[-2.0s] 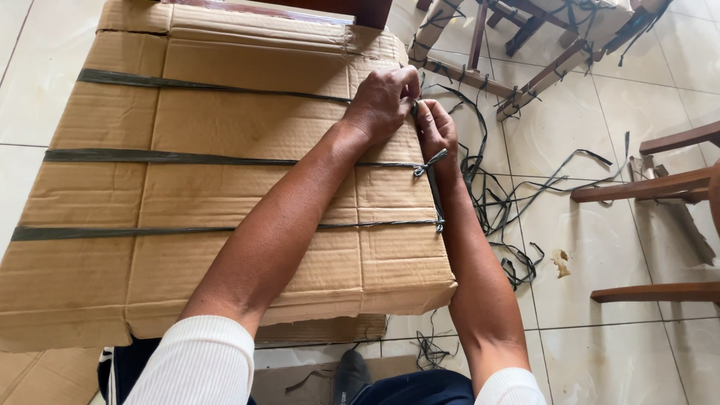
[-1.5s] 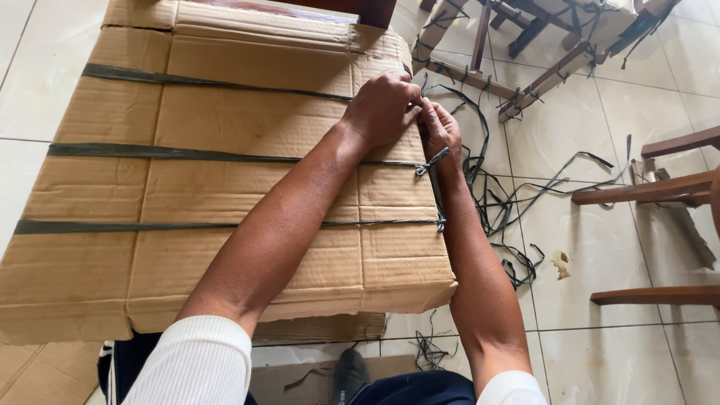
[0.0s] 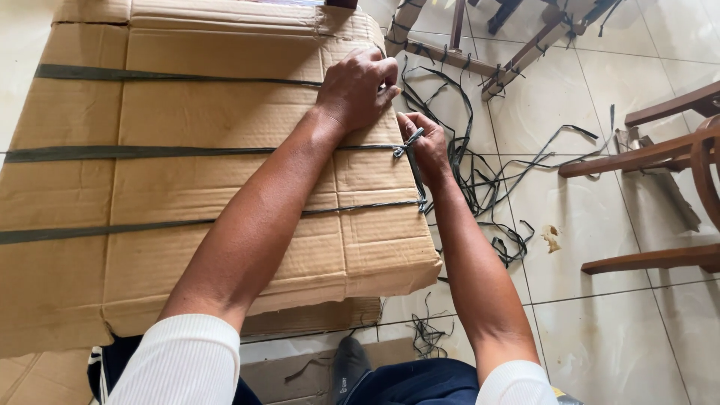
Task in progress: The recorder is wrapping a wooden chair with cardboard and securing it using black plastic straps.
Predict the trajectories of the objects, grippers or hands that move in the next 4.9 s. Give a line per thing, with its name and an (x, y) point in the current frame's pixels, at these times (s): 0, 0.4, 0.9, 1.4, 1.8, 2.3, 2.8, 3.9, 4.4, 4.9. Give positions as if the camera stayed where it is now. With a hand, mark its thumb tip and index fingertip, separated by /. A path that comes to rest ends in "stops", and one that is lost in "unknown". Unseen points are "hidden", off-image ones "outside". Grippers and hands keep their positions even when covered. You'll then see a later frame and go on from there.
black plastic strap: (219, 79) (180, 106) stops
black plastic strap: hidden hidden hidden hidden hidden hidden (434, 187) (439, 232) (395, 292) (378, 270)
left hand: (399, 90)/(386, 85) (430, 91)/(437, 66) (429, 359)/(436, 352) (346, 308)/(349, 289) (332, 306)/(334, 278) (334, 316)/(337, 279) (328, 323)/(330, 310) (350, 283)/(349, 272) (353, 254)/(358, 263) (345, 289)/(348, 295)
right hand: (401, 116)/(394, 121) (412, 162)/(412, 159) (500, 207)/(501, 203) (494, 271)/(497, 268) (439, 275)/(443, 271) (428, 229)/(440, 213) (442, 188)/(453, 182) (420, 231)/(422, 231) (369, 325)/(367, 323) (366, 261)/(352, 259)

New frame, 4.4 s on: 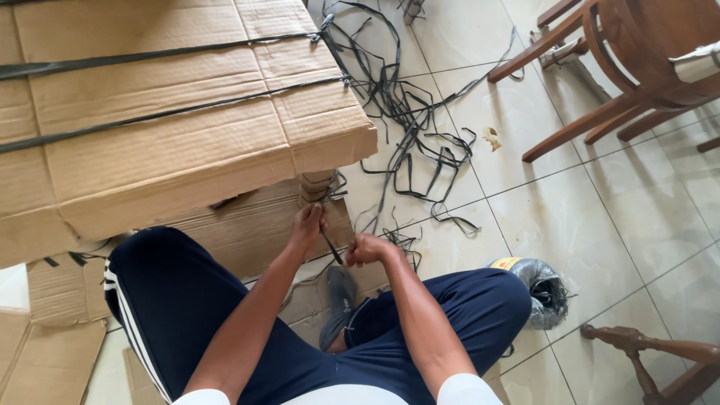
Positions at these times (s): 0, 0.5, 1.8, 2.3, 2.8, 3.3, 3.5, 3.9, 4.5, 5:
black plastic strap: (366, 231) (342, 209) outside (17, 207) (126, 179) (134, 180) stops
left hand: (319, 204)/(326, 213) (317, 233)/(321, 240) outside (151, 154)/(154, 151) (278, 144)/(277, 147) (339, 127)/(339, 130) (341, 126)/(339, 132) (344, 128)/(338, 128) (343, 124)/(343, 123) (338, 128)/(335, 121)
right hand: (348, 264)/(347, 264) (327, 200)/(316, 204) (313, 219)/(325, 214) (395, 150)/(390, 144) (395, 130)/(390, 131) (401, 129)/(381, 117) (385, 131)/(379, 124) (349, 119)/(347, 110) (348, 128)/(347, 117) (354, 115)/(361, 113)

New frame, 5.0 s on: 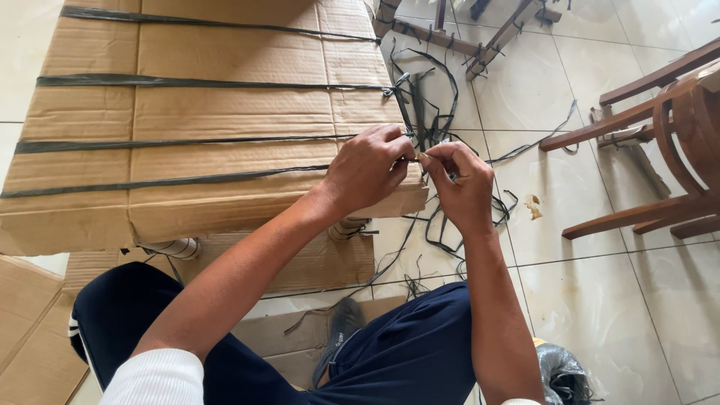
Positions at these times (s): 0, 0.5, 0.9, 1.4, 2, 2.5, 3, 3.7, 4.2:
left hand: (406, 164)/(406, 156) (415, 175)/(431, 134) (423, 170)/(427, 161) (408, 158)/(402, 153) (435, 158)/(429, 149) (438, 159)/(428, 156) (436, 156)/(435, 152) (415, 160)/(418, 154) (412, 161)/(414, 153)
right hand: (424, 155)/(431, 154) (425, 156)/(423, 167) (437, 143)/(430, 154) (426, 152)/(429, 153) (420, 167)/(408, 160) (441, 166)/(432, 172) (429, 170)/(424, 165) (429, 160)/(425, 165) (428, 158)/(431, 156)

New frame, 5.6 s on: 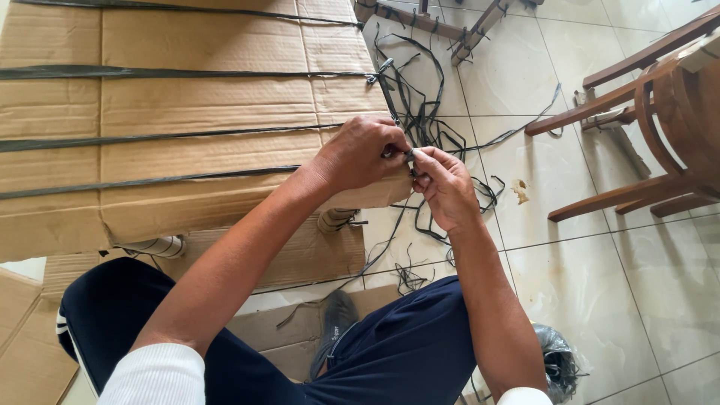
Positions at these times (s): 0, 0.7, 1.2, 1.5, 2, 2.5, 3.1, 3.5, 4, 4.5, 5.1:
left hand: (399, 155)/(406, 148) (397, 155)/(393, 151) (401, 161)/(405, 149) (408, 164)/(402, 157) (408, 158)/(398, 152) (407, 160)/(398, 152) (409, 159)/(399, 153) (418, 174)/(412, 163) (346, 267)/(346, 257) (321, 275)/(318, 248) (326, 283)/(326, 247)
right hand: (423, 153)/(418, 156) (423, 173)/(423, 178) (424, 176)/(425, 184) (423, 176)/(422, 188) (424, 174)/(417, 179) (424, 179)/(412, 177) (422, 180)/(409, 176) (416, 177)/(411, 187) (419, 209)/(423, 212) (417, 221)/(419, 219) (419, 176)/(423, 169)

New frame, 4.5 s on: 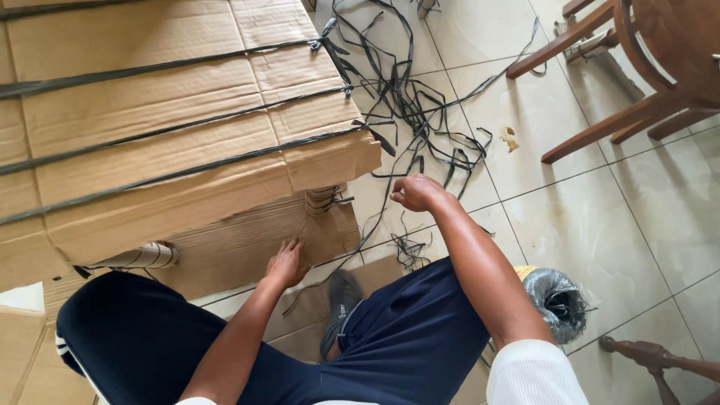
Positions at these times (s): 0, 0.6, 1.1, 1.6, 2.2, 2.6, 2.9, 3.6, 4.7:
black plastic strap: hidden hidden (405, 95) (398, 107) (340, 235) (310, 246) (253, 218) (188, 257) (191, 254)
left hand: (309, 267)/(302, 240) (316, 274)/(310, 237) (317, 276)/(313, 263) (316, 284)/(312, 279) (334, 236)/(346, 237) (233, 212)/(247, 212) (250, 245)/(255, 234) outside outside
right hand: (392, 197)/(395, 194) (391, 149)/(395, 142) (396, 122)/(399, 114) (399, 122)/(397, 121) (353, 262)/(349, 261) (392, 248)/(399, 248) (265, 220)/(257, 227) (122, 220)/(152, 230) (145, 232)/(149, 229)

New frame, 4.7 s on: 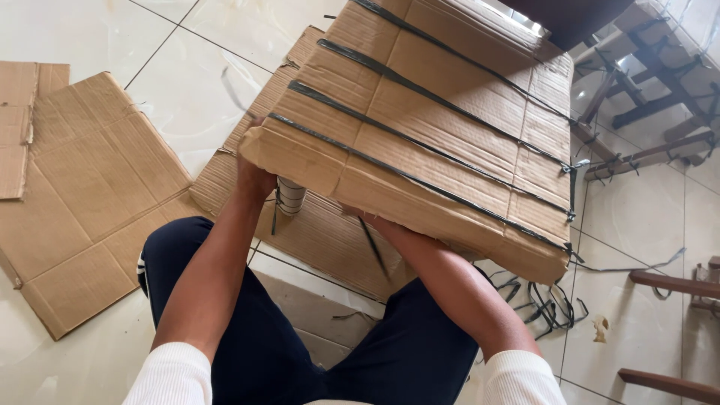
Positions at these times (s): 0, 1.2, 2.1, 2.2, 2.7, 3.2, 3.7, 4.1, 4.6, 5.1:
black plastic strap: (371, 242) (350, 229) (325, 220) (322, 213) (309, 205) (310, 221) (288, 202) (218, 133) outside outside
left hand: (265, 126)/(276, 120) (430, 248)/(427, 246) (372, 211)/(370, 209) (355, 201)/(361, 199) (422, 208)/(425, 201) (395, 213)/(397, 204) (273, 206)/(273, 200) (178, 103)/(190, 121) outside outside
right hand: (350, 201)/(348, 199) (436, 255)/(432, 255) (459, 259)/(451, 263) (466, 270)/(457, 272) (511, 236)/(494, 227) (523, 219)/(510, 209) (572, 215)/(563, 214) (575, 211)/(569, 207) (596, 173)/(587, 169) (611, 82)/(603, 85)

